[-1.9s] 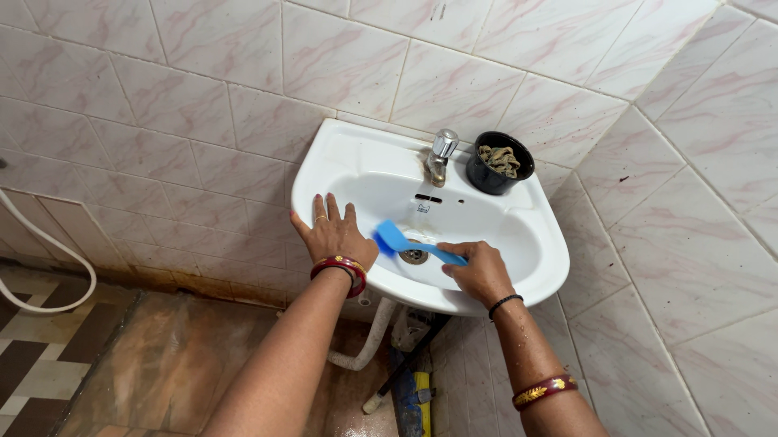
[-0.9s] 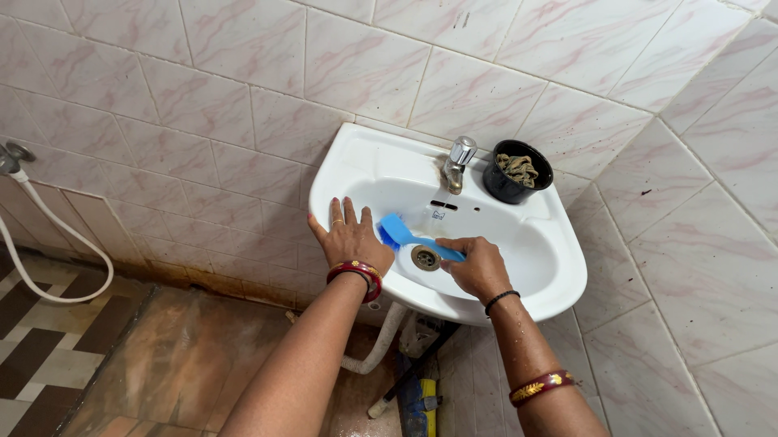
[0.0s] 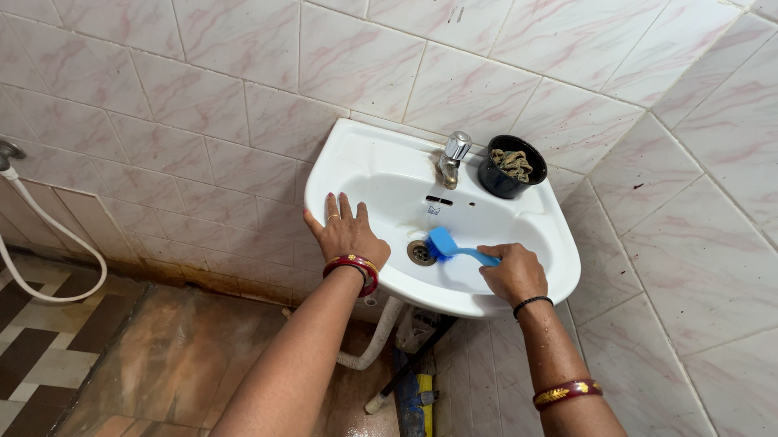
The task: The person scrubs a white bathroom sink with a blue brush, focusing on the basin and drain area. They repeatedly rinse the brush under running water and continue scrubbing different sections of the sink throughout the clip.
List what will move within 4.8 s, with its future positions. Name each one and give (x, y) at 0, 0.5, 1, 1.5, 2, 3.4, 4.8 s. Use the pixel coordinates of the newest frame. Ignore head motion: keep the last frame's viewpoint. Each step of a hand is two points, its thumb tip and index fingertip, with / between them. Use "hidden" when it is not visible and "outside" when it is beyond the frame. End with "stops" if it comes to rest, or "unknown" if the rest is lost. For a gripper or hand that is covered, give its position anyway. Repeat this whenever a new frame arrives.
blue scrub brush: (463, 250) (469, 257) (446, 256) (419, 249) (420, 247) (488, 281) (573, 296)
left hand: (368, 246)/(359, 202) (367, 245)/(359, 203) (390, 238)/(363, 203) (395, 231)/(366, 198) (394, 231)/(366, 198) (392, 238)/(366, 201) (499, 302)/(472, 262)
right hand: (480, 273)/(479, 254) (485, 282)/(484, 262) (467, 283)/(465, 261) (450, 273)/(446, 255) (456, 269)/(450, 253) (523, 307)/(517, 284) (600, 337)/(598, 309)

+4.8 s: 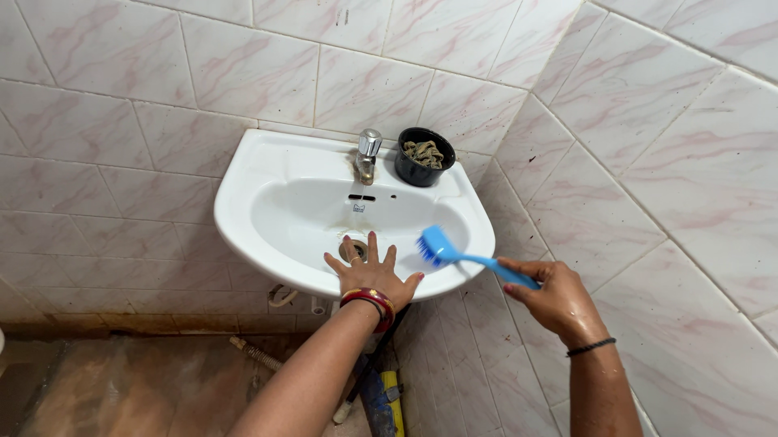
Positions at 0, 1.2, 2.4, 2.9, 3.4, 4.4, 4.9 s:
blue scrub brush: (477, 259) (477, 260) (482, 227) (511, 214) (517, 249) (507, 233) (514, 234)
black tub containing a rag: (423, 158) (423, 158) (423, 158) (423, 158) (423, 158) (267, 138) (275, 144)
left hand: (417, 277)/(391, 245) (415, 276)/(389, 245) (413, 279)/(386, 245) (416, 281)/(390, 248) (425, 212)/(420, 192) (301, 162)/(293, 155) (349, 195)/(343, 156)
right hand: (501, 289)/(498, 266) (498, 289)/(496, 267) (503, 261)/(505, 237) (533, 254)/(541, 229) (536, 296)/(547, 272) (527, 274)/(536, 258) (531, 272)/(542, 248)

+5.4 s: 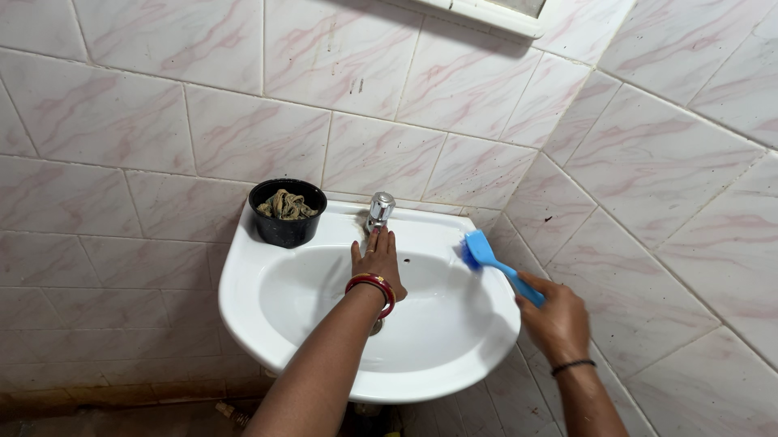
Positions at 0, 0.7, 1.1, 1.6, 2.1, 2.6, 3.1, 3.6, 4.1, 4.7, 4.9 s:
blue scrub brush: (503, 267) (441, 260) (471, 259) (486, 248) (486, 240) (455, 235) (438, 236) (511, 263) (506, 251) (507, 256) (506, 258)
left hand: (393, 292)/(388, 231) (379, 297)/(388, 231) (376, 297)/(388, 233) (395, 307)/(389, 237) stops
right hand: (518, 299)/(524, 276) (462, 291)/(460, 269) (482, 289)/(485, 267) (501, 270)/(505, 251) (501, 266)/(503, 248) (473, 262)/(473, 239) (460, 266)/(457, 245) (535, 292)/(532, 267) (528, 282)/(528, 260) (528, 283)/(526, 261) (526, 290)/(525, 267)

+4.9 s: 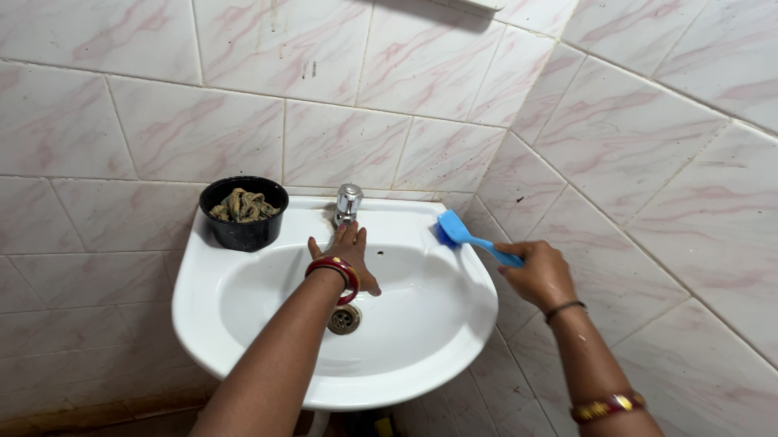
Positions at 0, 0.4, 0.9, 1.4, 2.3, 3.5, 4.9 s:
blue scrub brush: (479, 242) (464, 233) (450, 236) (416, 233) (394, 228) (492, 255) (436, 254)
right hand: (500, 272)/(498, 249) (480, 259)/(481, 237) (464, 262)/(463, 240) (438, 267)/(436, 243) (418, 264)/(413, 239) (516, 282)/(514, 258) (457, 285)/(456, 259)

